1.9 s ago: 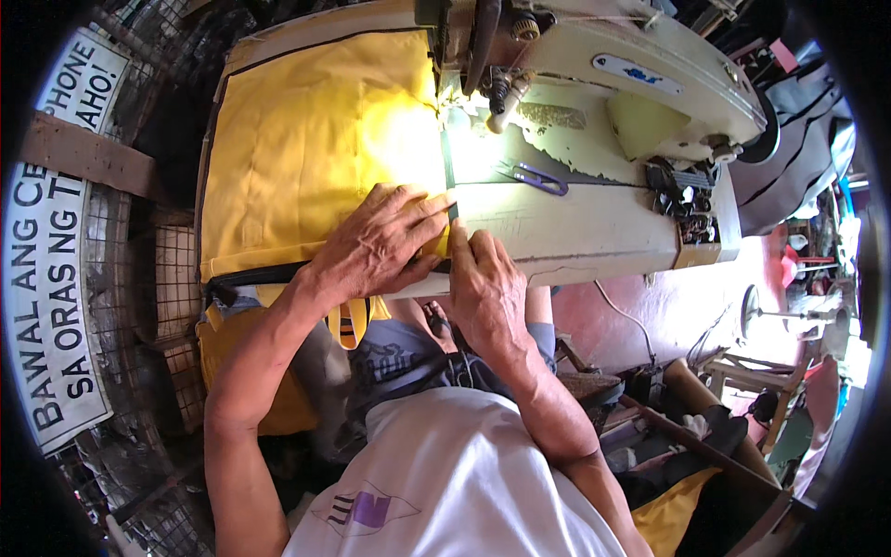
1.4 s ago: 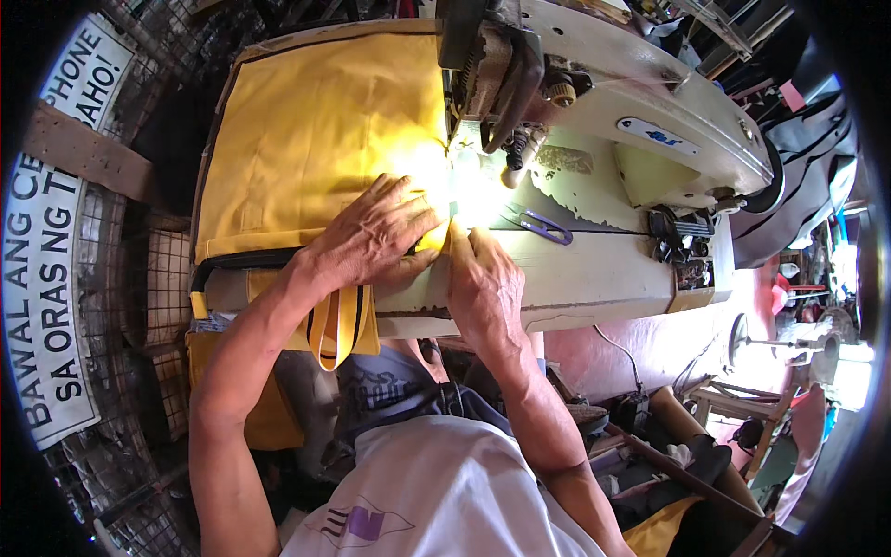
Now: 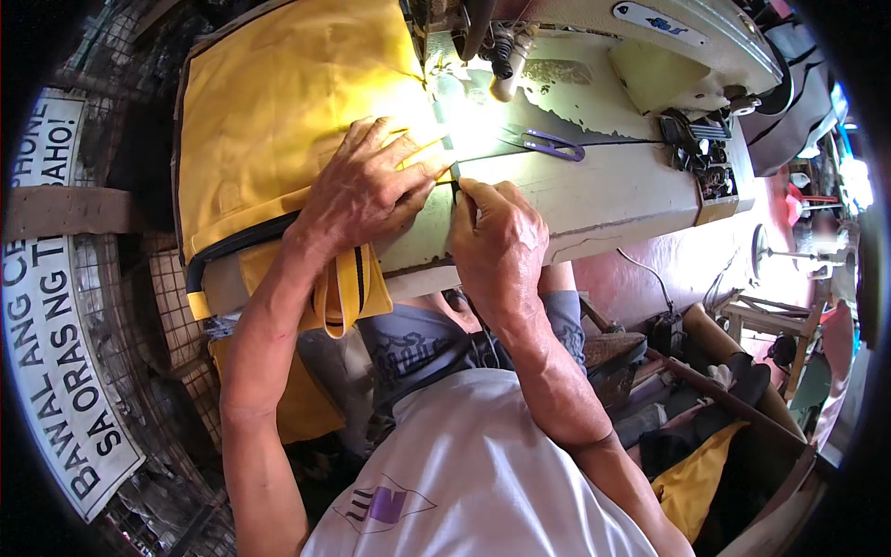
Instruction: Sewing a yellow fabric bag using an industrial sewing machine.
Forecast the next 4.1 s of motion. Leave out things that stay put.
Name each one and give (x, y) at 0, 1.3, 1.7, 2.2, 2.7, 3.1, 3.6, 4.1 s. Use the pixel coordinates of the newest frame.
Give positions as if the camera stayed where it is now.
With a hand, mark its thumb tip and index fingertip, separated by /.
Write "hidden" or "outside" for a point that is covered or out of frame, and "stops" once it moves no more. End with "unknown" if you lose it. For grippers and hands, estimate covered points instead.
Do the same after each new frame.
left hand: (431, 182)/(447, 155) (429, 198)/(453, 180) (421, 202)/(452, 179) (430, 200)/(449, 174) (426, 205)/(452, 178) (422, 206)/(452, 172) (421, 204)/(441, 164) (419, 205)/(442, 160)
right hand: (465, 198)/(465, 190) (486, 234)/(477, 203) (487, 221)/(472, 191) (465, 167)/(473, 159) (475, 178)/(478, 163) (478, 210)/(465, 172) (480, 215)/(462, 171) (476, 205)/(462, 174)

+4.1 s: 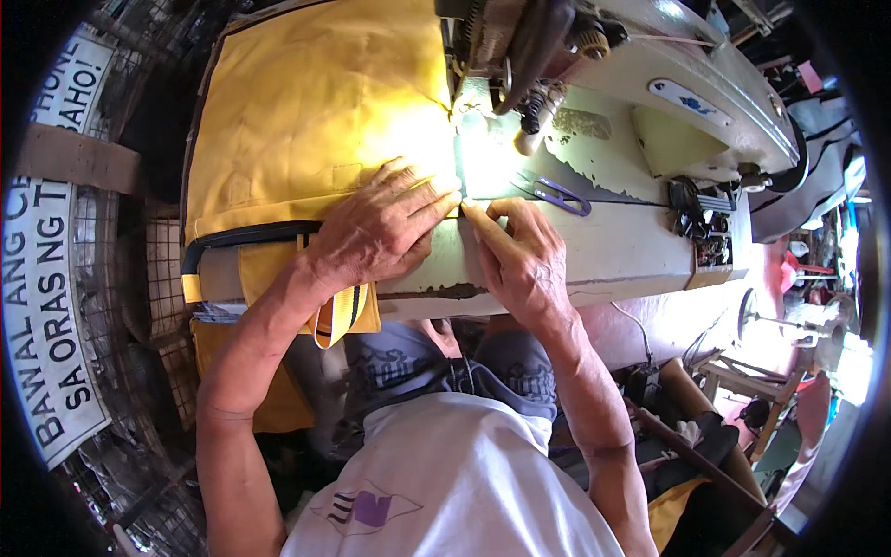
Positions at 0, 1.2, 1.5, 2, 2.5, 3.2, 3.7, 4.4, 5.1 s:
yellow fabric bag with black trim: (323, 123) (329, 88) (329, 87) (323, 83) (316, 79) stops
purple thread snips: (557, 196) (557, 196) (557, 196) (557, 196) (575, 182) (606, 190) stops
left hand: (426, 232)/(455, 193) (424, 178)/(447, 146) (429, 169)/(446, 144) (434, 152)/(445, 137) (442, 146)/(449, 131) (440, 131)/(444, 123) (444, 137)/(448, 128) (444, 149)/(451, 136) (440, 129)/(444, 119)
right hand: (480, 242)/(472, 211) (478, 187)/(466, 157) (473, 183)/(464, 150) (471, 178)/(467, 150) (558, 199)/(563, 171) (668, 210)/(707, 198) (671, 213)/(688, 199) (697, 205)/(734, 195) (792, 124)/(793, 119)

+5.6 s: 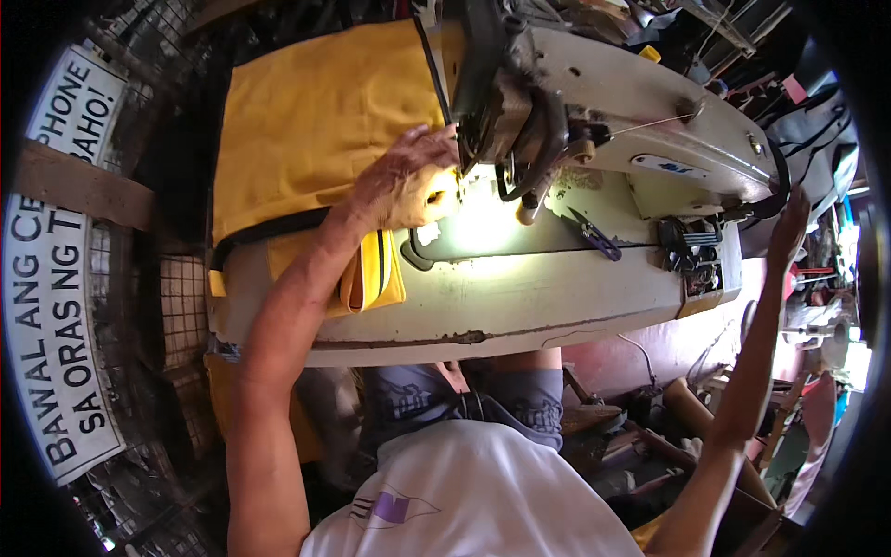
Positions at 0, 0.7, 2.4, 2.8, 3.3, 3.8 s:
yellow fabric bag with black trim: (331, 136) (308, 207) (313, 244) (320, 236) (340, 243) (340, 243)
purple thread snips: (597, 237) (597, 237) (495, 266) (529, 263) (494, 243) (516, 246)
black sewing machine handwheel: (777, 181) (793, 215) (788, 204) stops
left hand: (446, 200)/(460, 166) (433, 186)/(446, 151) (473, 235)/(473, 230) (467, 239)/(467, 234) (417, 172)/(419, 173) (431, 122)/(432, 115)
right hand: (789, 201)/(797, 182) (793, 195)/(796, 178) (478, 261)/(487, 246) (518, 259)/(531, 225) (491, 253)/(481, 213) (511, 265)/(514, 225)

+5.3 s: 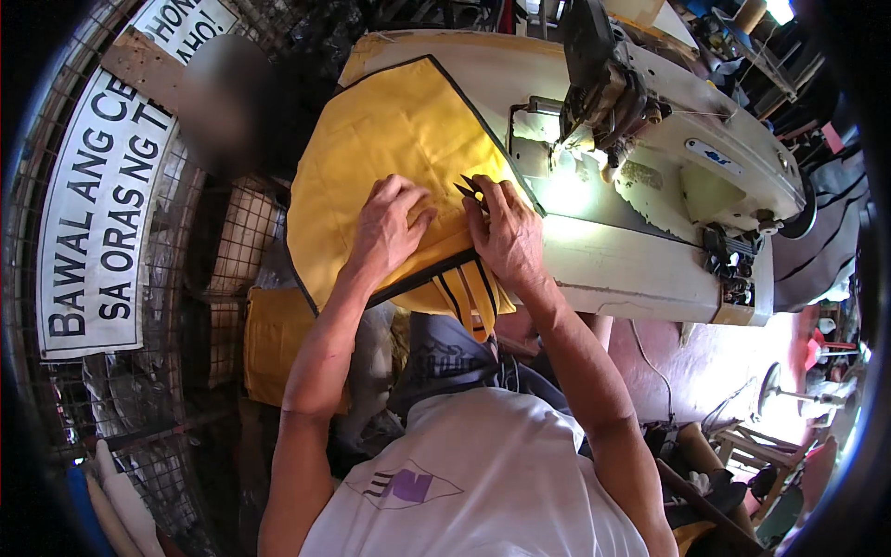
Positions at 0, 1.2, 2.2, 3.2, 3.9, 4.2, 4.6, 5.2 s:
yellow fabric bag with black trim: (404, 181) (400, 176) (407, 189) (418, 185) (423, 189) (431, 186) stops
purple thread snips: (476, 195) (459, 193) (510, 204) (423, 275) (502, 272) (513, 293) (511, 293) (511, 253)
left hand: (426, 204)/(425, 194) (423, 195)/(420, 191) (340, 280)/(317, 258) (390, 272)/(383, 278) (415, 327)/(413, 333) (467, 254)/(467, 240) (478, 254)/(475, 254) (478, 249)/(473, 246)
right hand: (471, 203)/(478, 181) (455, 203)/(457, 186) (503, 206)/(510, 186) (429, 287)/(428, 265) (493, 291)/(494, 244) (508, 300)/(506, 259) (507, 297)/(507, 262) (511, 262)/(516, 246)

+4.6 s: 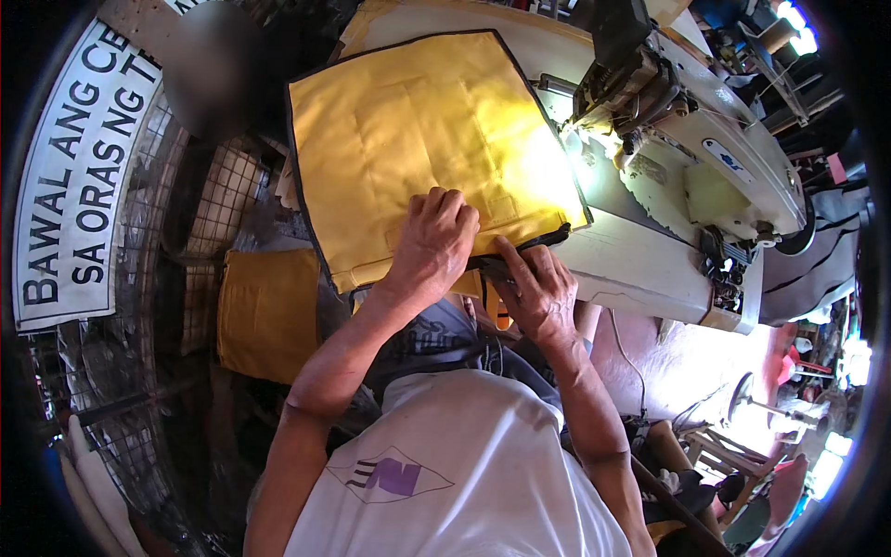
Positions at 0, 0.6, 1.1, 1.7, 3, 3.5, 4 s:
yellow fabric bag with black trim: (429, 153) (430, 154) (424, 155) (424, 155) (421, 157) (410, 158) (412, 162)
purple thread snips: (504, 273) (508, 231) (485, 241) (424, 240) (626, 237) (631, 236) (570, 214)
left hand: (472, 229)/(469, 228) (474, 223)/(469, 219) (395, 202)/(395, 203) (391, 214)/(391, 216) (414, 273)/(416, 272) (349, 269)/(356, 271) (292, 267)/(304, 259)
right hand: (499, 276)/(504, 240) (507, 240)/(514, 224) (483, 253)/(490, 231) (431, 252)/(431, 236) (623, 228)/(633, 216) (621, 229)/(630, 215) (558, 215)/(565, 194)

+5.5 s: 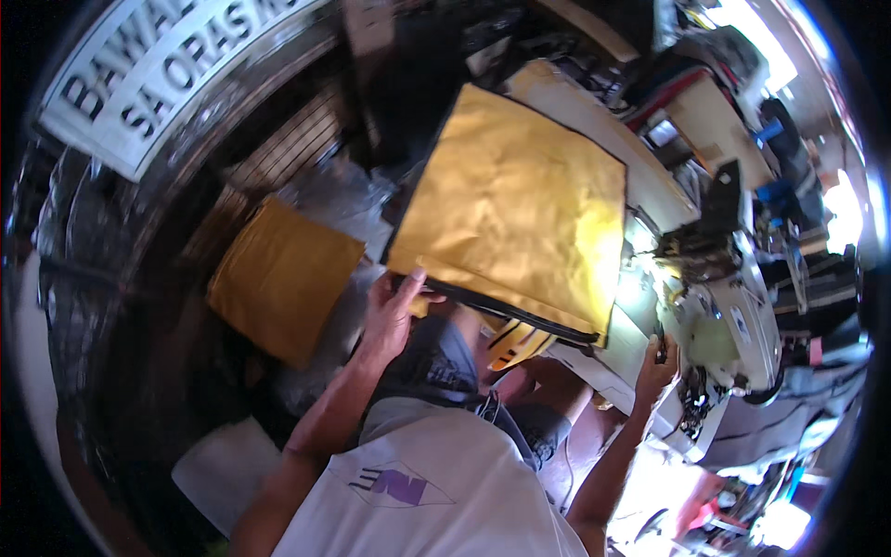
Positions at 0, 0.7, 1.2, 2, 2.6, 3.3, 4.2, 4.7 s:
yellow fabric bag with black trim: (518, 216) (619, 76) (543, 198) (524, 202) (552, 209) (552, 209) (516, 258) (676, 486)
purple thread snips: (660, 344) (641, 349) (652, 355) (654, 352) (654, 353) (656, 357) (653, 364) hidden
left hand: (420, 271)/(428, 264) (651, 176)/(677, 157) (530, 302)/(540, 264) (521, 186)/(523, 163) (514, 286)/(513, 270) (550, 139)/(555, 113) (370, 193)/(373, 155) (554, 313)/(562, 273)
right hand: (654, 337)/(663, 330) (638, 349)/(650, 344) (649, 351)/(661, 345) (651, 351)/(661, 347) (652, 352)/(661, 346) (654, 353)/(665, 348) (547, 255)/(546, 252) (639, 522)/(653, 514)

